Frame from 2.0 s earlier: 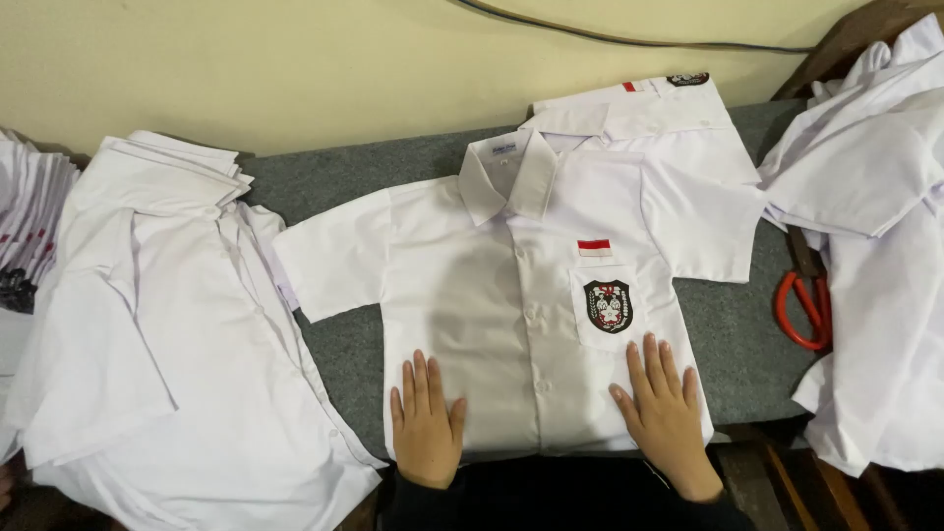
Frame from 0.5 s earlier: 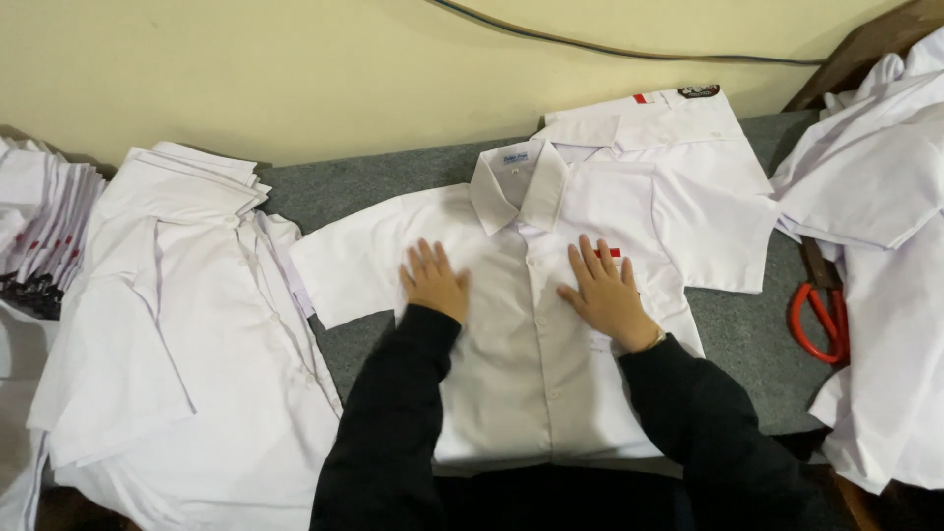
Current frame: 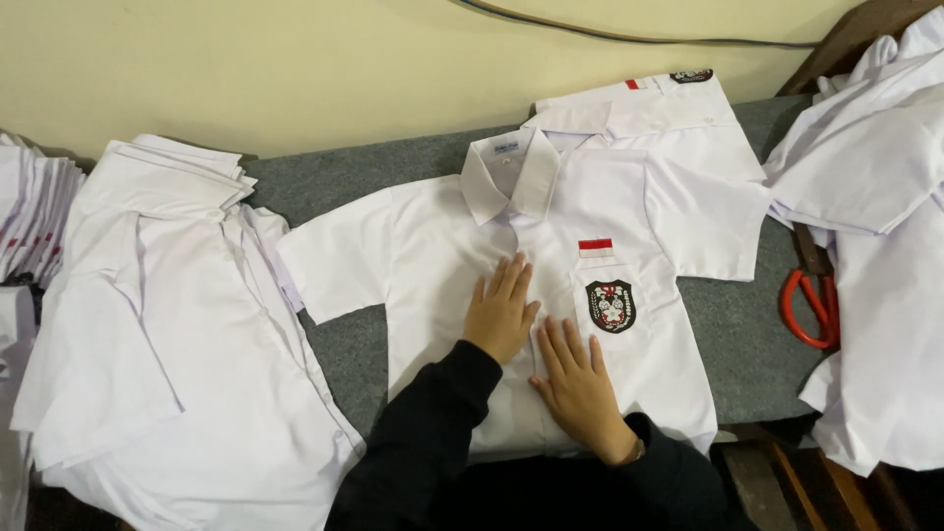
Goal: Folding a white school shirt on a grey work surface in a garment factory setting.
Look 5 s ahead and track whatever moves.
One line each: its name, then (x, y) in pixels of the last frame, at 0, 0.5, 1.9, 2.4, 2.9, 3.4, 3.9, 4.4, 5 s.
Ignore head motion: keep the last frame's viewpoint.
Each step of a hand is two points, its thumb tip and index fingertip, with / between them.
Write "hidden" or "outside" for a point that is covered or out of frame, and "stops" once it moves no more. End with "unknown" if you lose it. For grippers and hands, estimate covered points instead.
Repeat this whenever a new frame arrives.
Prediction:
left hand: (538, 302)/(530, 265) (538, 280)/(534, 244) (534, 145)/(524, 144) (531, 145)/(527, 146) (534, 143)/(530, 143) (536, 147)/(531, 142) (456, 180)/(454, 174) (460, 178)/(463, 174) (427, 166)/(429, 172)
right hand: (531, 377)/(540, 328) (538, 418)/(552, 366) (660, 162)/(667, 148) (674, 164)/(706, 167) (559, 153)/(563, 147) (555, 147)/(561, 153) (483, 153)/(491, 153) (480, 161)/(489, 165) (482, 159)/(488, 163)

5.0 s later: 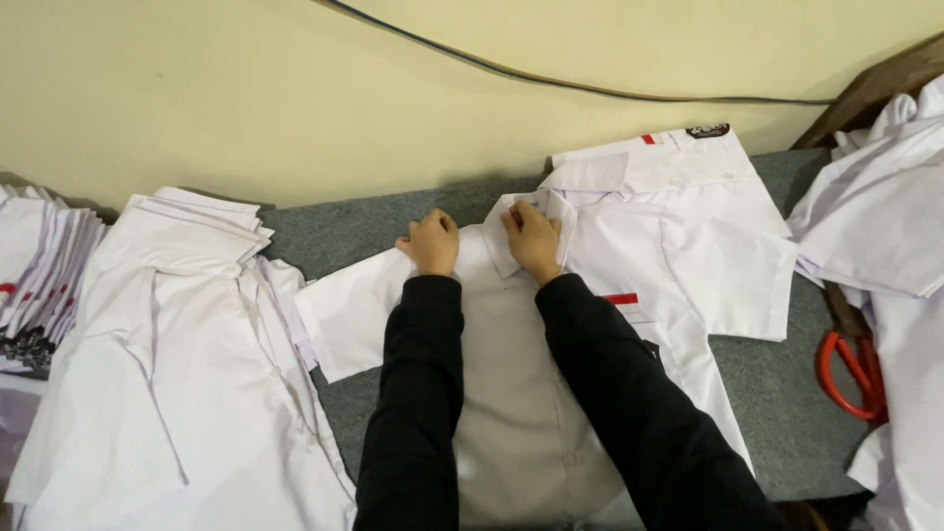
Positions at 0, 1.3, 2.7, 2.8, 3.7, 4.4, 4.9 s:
white school shirt with badge: (558, 366) (569, 388) (569, 388) (569, 388) (557, 359) (563, 369) (580, 355)
left hand: (447, 219)/(448, 224) (541, 307)/(542, 273) (378, 440)/(374, 414) (387, 396)/(379, 369) (578, 220)/(573, 207) (564, 184)/(554, 177) (368, 59)/(372, 52)
right hand: (502, 214)/(508, 217) (598, 394)/(619, 346) (746, 416)/(755, 386) (753, 411)/(758, 385) (714, 446)/(736, 452) (716, 509)/(709, 484) (904, 334)/(911, 333)

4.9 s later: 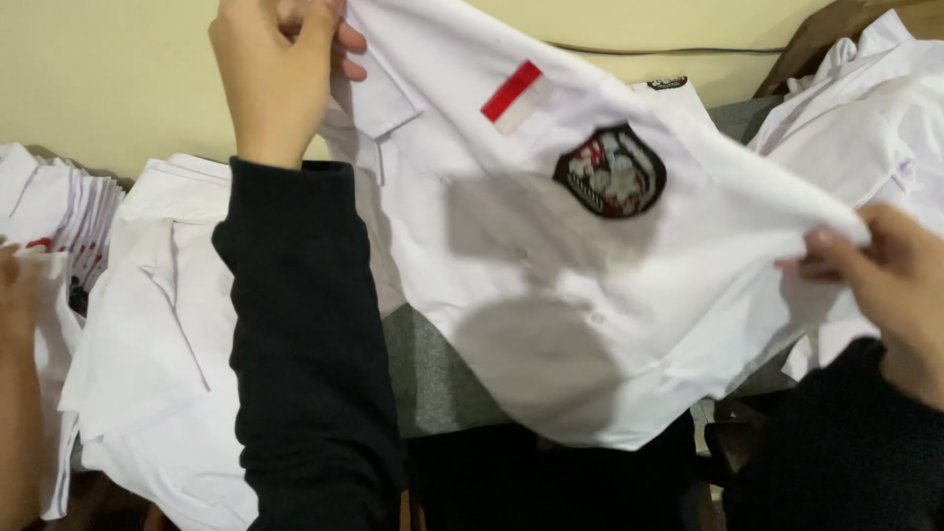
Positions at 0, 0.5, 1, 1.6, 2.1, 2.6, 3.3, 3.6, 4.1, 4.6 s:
white school shirt with badge: (538, 265) (575, 16) (569, 257) (568, 261) (561, 266) (558, 268) (562, 268) (553, 272) (552, 296) (550, 311)
right hand: (810, 229)/(818, 228) (857, 138)/(870, 141) (714, 373)/(715, 348) (747, 277)/(783, 274) (770, 290)/(786, 291) (770, 307)/(796, 313) (770, 309)/(795, 309) (773, 312)/(795, 316) (791, 343)/(807, 359) (773, 353)/(796, 366)

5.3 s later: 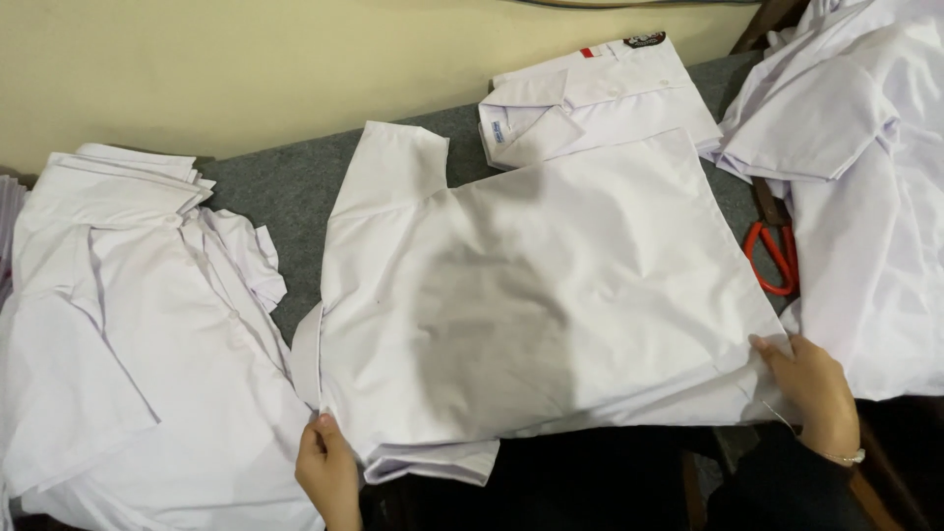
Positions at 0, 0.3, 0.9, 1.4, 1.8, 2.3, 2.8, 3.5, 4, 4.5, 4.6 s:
left hand: (321, 420)/(332, 424) (318, 419)/(332, 427) (300, 425)/(291, 424) (322, 302)/(321, 305) (325, 293)/(318, 294) (324, 250)/(321, 265) (328, 216)/(331, 233) (325, 220)/(323, 222) (388, 308)/(380, 298) (381, 298)/(375, 300) (376, 288)/(373, 290)
right hand: (762, 336)/(788, 345) (762, 343)/(782, 347) (773, 363)/(796, 356) (717, 203)/(732, 196) (700, 202)/(722, 205) (691, 165)/(703, 174) (687, 134)/(692, 147) (683, 139)/(700, 140) (599, 207)/(614, 182) stops

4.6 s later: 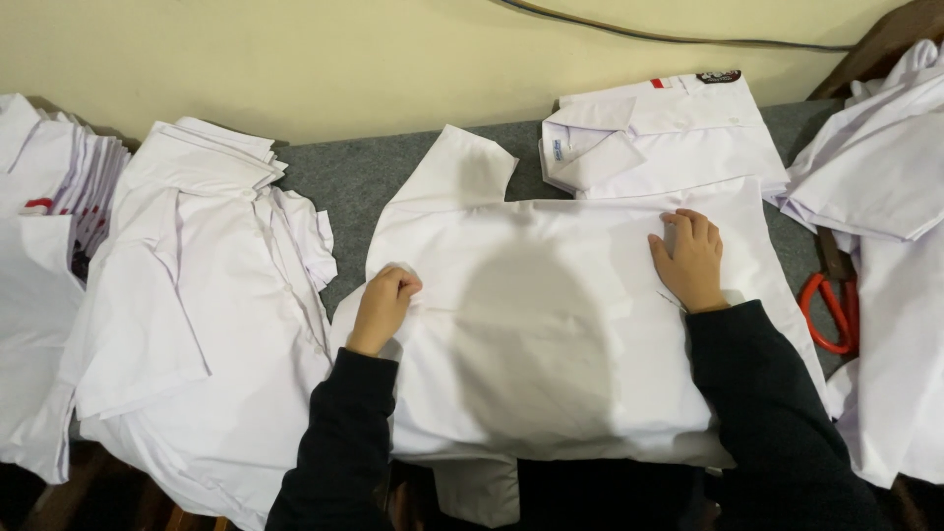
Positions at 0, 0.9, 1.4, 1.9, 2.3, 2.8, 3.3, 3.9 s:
left hand: (419, 287)/(415, 288) (403, 249)/(403, 251) (304, 187)/(313, 192) (275, 137)/(275, 136) (310, 163)/(306, 139) (419, 287)/(409, 259) (304, 400)/(313, 399) (352, 412)/(355, 421)
right hand: (651, 239)/(666, 221) (654, 237)/(666, 225) (656, 238)/(666, 226) (659, 239)/(668, 229) (659, 237)/(667, 224) (693, 245)/(713, 220) (845, 376)/(861, 375) (847, 405)/(843, 406)

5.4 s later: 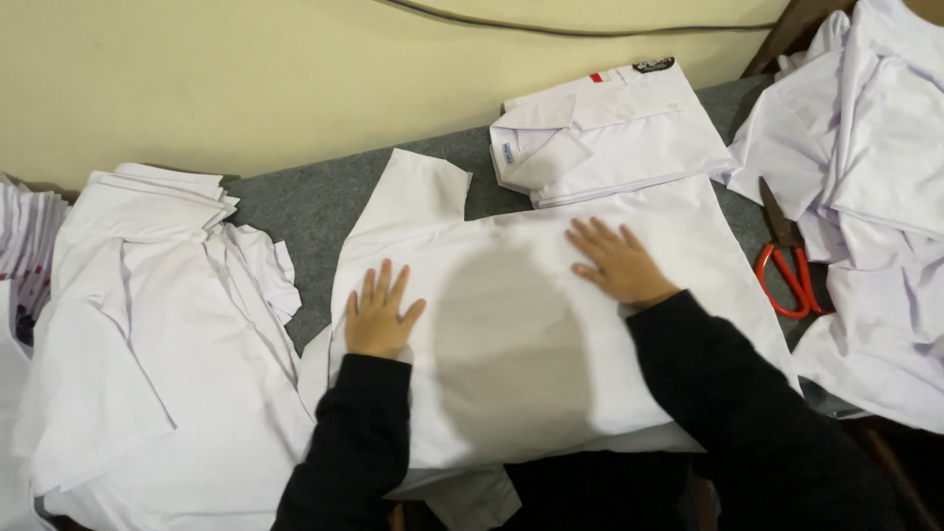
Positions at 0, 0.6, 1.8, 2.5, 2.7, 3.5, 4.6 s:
white school shirt with badge: (543, 333) (543, 333) (550, 317) (533, 286) (530, 287) (530, 287) (535, 293)
left hand: (425, 304)/(409, 273) (378, 293)/(356, 266) (346, 197)/(347, 205) (362, 180)/(345, 166) (426, 234)/(406, 216) (425, 271)/(401, 246) (348, 426)/(339, 441)
right hand: (573, 272)/(566, 236) (655, 208)/(682, 180) (721, 169)/(729, 175) (677, 148)/(707, 119) (579, 220)/(590, 180) (657, 232)/(694, 195) (779, 366)/(798, 383)

